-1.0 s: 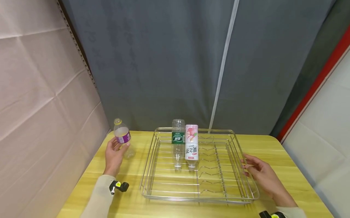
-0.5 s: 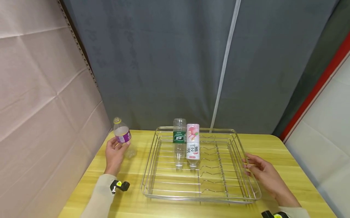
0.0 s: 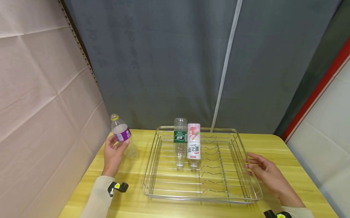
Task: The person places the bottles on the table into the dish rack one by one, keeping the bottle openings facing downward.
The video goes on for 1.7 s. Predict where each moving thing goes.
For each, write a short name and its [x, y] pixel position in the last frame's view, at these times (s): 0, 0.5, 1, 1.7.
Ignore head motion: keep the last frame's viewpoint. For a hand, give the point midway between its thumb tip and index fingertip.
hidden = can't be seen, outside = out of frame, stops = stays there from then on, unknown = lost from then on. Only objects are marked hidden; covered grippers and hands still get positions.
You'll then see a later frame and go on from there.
clear plastic bottle with purple label: [124, 137] [130, 135] [143, 136] [169, 145]
left hand: [121, 138] [126, 137] [141, 137] [169, 146]
right hand: [250, 159] [255, 153] [247, 147] [217, 146]

